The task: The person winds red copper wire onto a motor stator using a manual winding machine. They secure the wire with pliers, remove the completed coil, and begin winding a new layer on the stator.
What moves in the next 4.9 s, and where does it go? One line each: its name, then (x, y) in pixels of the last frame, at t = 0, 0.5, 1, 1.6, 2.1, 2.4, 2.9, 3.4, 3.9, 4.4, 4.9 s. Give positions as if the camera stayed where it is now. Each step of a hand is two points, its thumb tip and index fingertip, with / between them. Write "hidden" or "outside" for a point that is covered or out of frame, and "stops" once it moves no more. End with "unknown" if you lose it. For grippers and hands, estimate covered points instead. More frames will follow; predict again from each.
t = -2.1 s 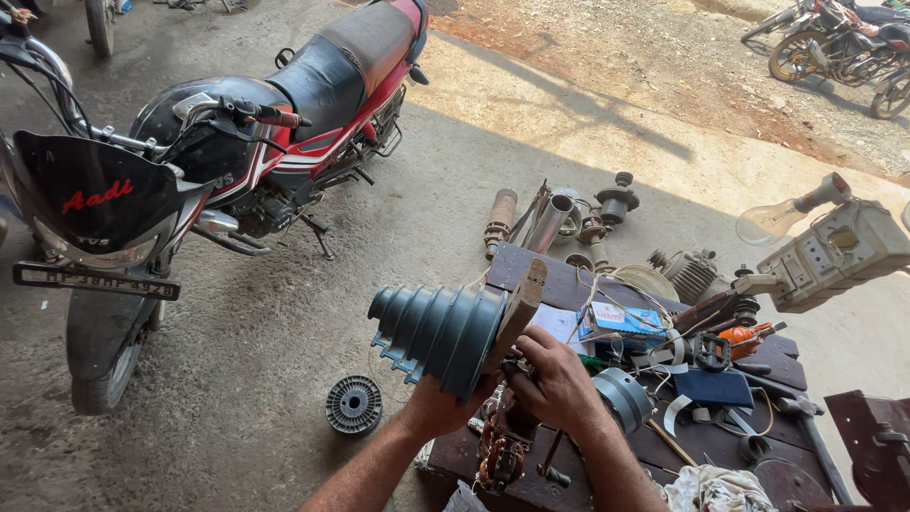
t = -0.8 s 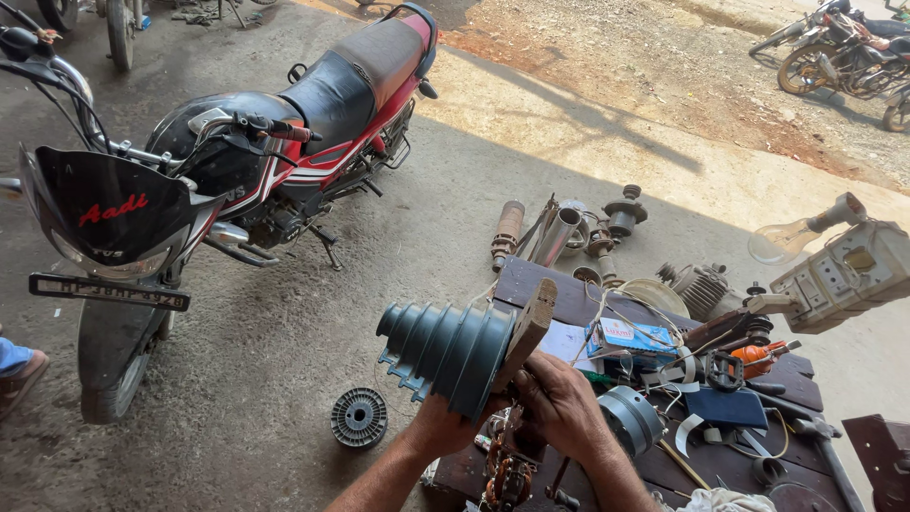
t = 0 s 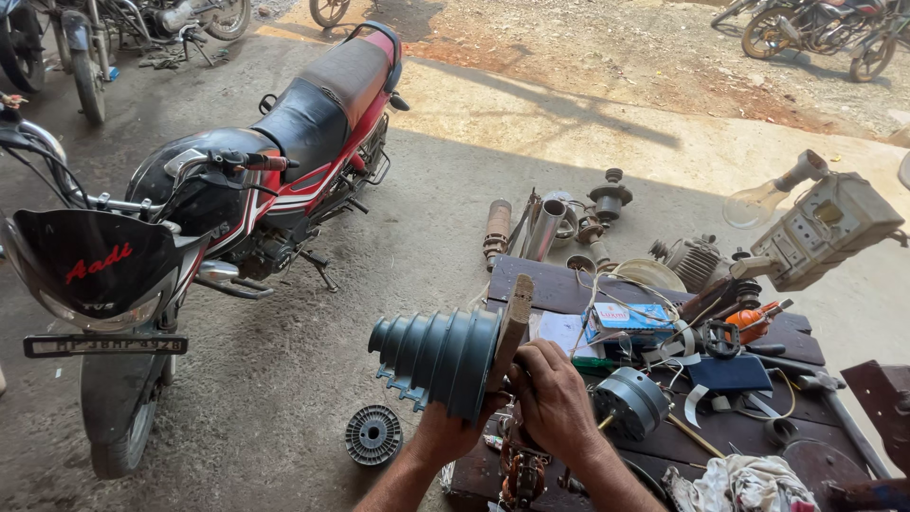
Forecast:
dark-handled pliers: (640, 478) (640, 478) (640, 478) (635, 493) (556, 453) (510, 446) (518, 448) (498, 449) stops
left hand: (505, 404)/(498, 379) (503, 401)/(490, 377) (513, 399)/(506, 376) (503, 394)/(494, 382) (504, 402)/(491, 373) (490, 408)/(487, 387) (479, 400)/(491, 373) stops
right hand: (512, 366)/(511, 359) (529, 384)/(539, 368) (670, 479)/(695, 481) (622, 500)/(627, 509) outside/(528, 446) (489, 509)/(498, 437) (494, 499)/(491, 488) (475, 498)/(488, 437) (470, 489)/(476, 440) (497, 503)/(493, 497) (485, 497)/(488, 498)

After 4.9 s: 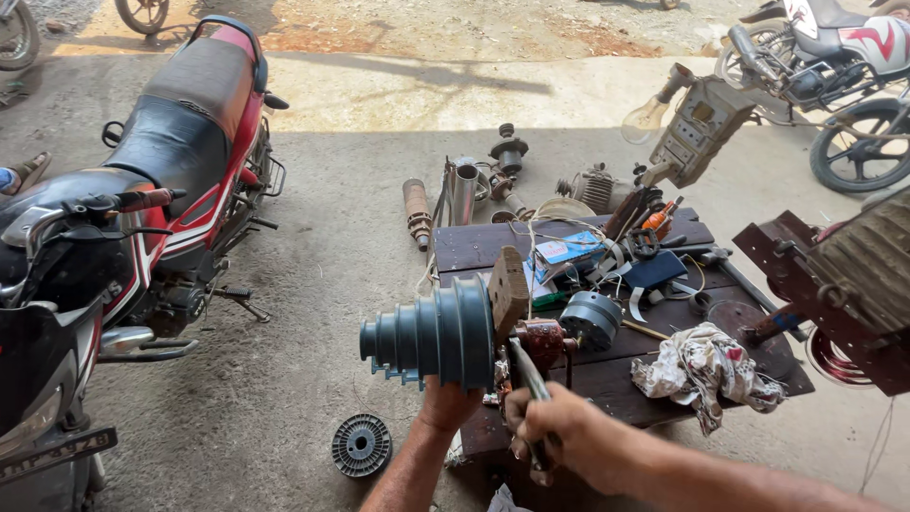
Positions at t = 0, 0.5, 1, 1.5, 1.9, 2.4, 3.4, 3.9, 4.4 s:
dark-handled pliers: (530, 388) (515, 399) (518, 397) (610, 432) (622, 410) (597, 393) stops
thin red copper wire: hidden hidden hidden hidden hidden hidden hidden (350, 382) (354, 408)
left hand: (488, 352)/(492, 326) (491, 353)/(492, 324) (487, 353)/(490, 328) (479, 358)/(489, 333) (442, 480)/(422, 462) outside (338, 428)/(334, 421) (359, 382)/(359, 375) (359, 406)/(359, 407)
right hand: (531, 434)/(530, 436) (514, 448)/(493, 377) (511, 448)/(498, 420) (576, 468)/(569, 456) (603, 423)/(610, 415) (523, 508)/(522, 494) (413, 388)/(417, 394) unknown

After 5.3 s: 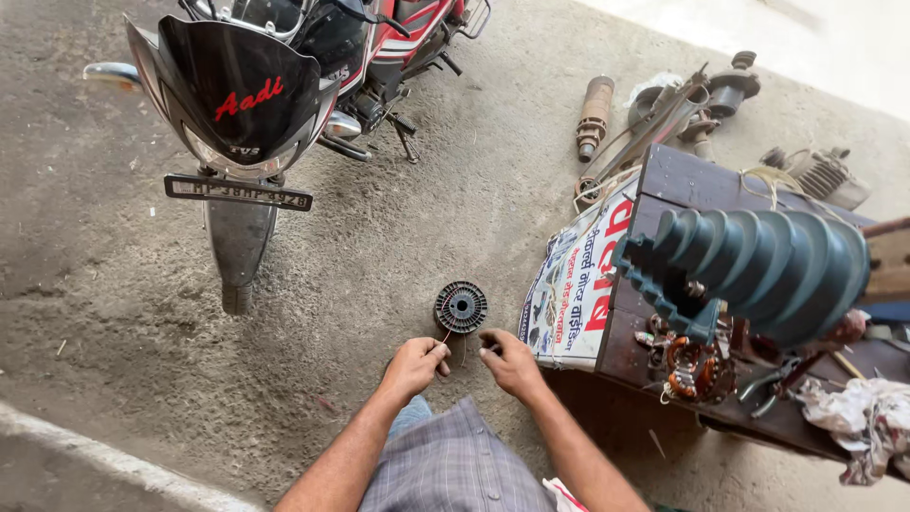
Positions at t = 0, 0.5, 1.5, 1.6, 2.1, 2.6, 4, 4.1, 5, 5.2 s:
thin red copper wire: (448, 337) (418, 281) (504, 237) (502, 245) (486, 227) (470, 209) (521, 249) (528, 253) (515, 164) (562, 152)
left hand: (453, 336)/(457, 350) (436, 290)/(438, 297) (471, 245)/(475, 211) (487, 249)/(486, 191) (506, 253)/(514, 245) (467, 222)/(481, 221) (533, 196)/(555, 145) (535, 194)/(556, 152) (537, 102)/(562, 121) (564, 133)/(565, 152)
right hand: (470, 343)/(473, 322) (419, 308)/(449, 257) (494, 251)/(479, 256) (497, 251)/(487, 259) (460, 288)/(458, 284) (421, 305)/(424, 299) (527, 296)/(511, 283) (531, 295)/(518, 282) (496, 210)/(495, 200) (538, 199)/(524, 200)

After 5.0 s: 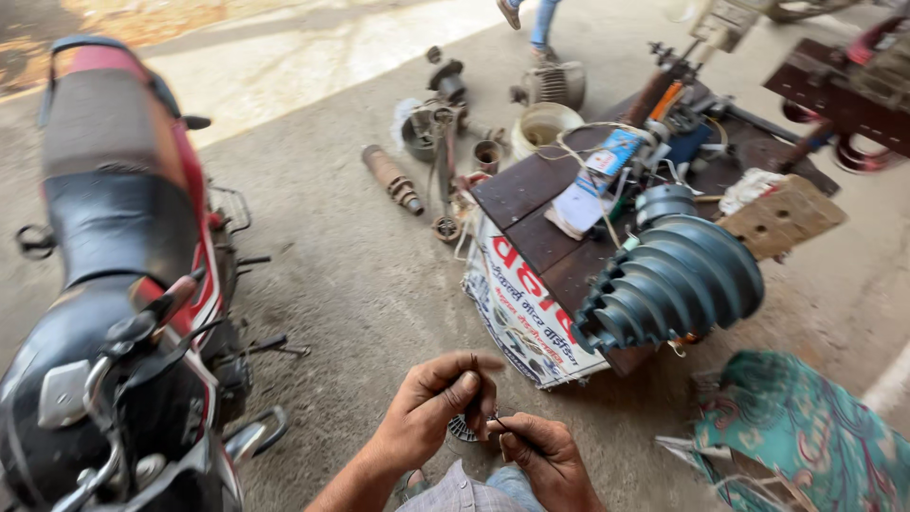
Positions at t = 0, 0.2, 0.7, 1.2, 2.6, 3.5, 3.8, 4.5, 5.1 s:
thin red copper wire: (491, 412) (513, 370) (558, 315) (553, 238) (581, 290) (624, 312) (624, 314) (615, 320) (607, 336)
left hand: (473, 379)/(501, 366) (517, 379)/(531, 388) (516, 244)/(523, 256) (518, 180)/(521, 190) (552, 274)/(554, 284) (600, 309)/(590, 303) (603, 295)/(613, 279) (590, 254)/(612, 252) (589, 236)/(611, 239)
right hand: (505, 442)/(491, 430) (531, 412)/(519, 418) (596, 369)/(600, 366) (650, 320)/(664, 325) (627, 297)/(657, 300) (637, 313)/(657, 309) (631, 309)/(661, 323) (652, 348)/(649, 355) (592, 311)/(590, 310)

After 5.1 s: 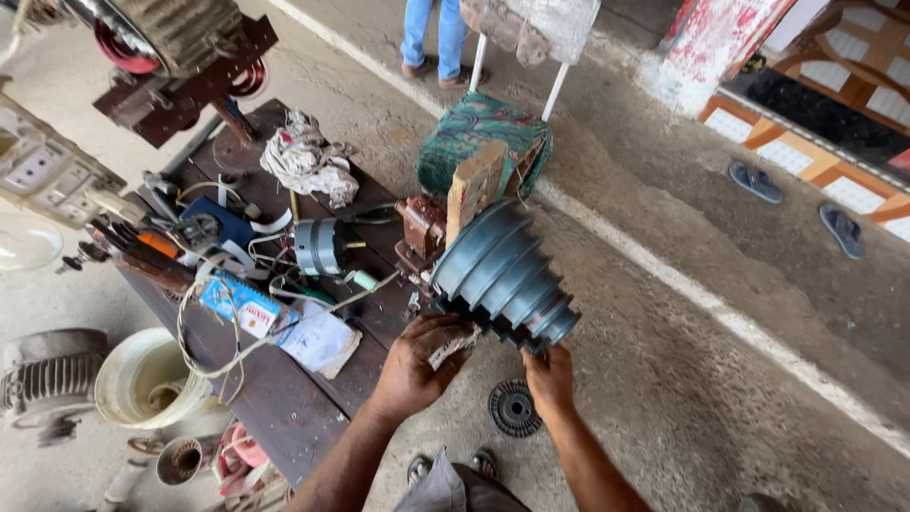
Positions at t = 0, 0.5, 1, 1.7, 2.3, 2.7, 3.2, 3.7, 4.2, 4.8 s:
left hand: (467, 353)/(469, 328) (450, 355)/(458, 331) (443, 358)/(454, 340) (450, 367)/(461, 335) (450, 367)/(459, 342) (451, 365)/(461, 343) stops
right hand: (518, 334)/(519, 336) (489, 358)/(489, 384) (564, 296)/(604, 300) (456, 382)/(465, 398) (519, 338)/(521, 347) (590, 272)/(597, 279) (467, 381)/(469, 394) (532, 334)/(521, 348) (577, 272)/(585, 280) (533, 322)/(548, 320)

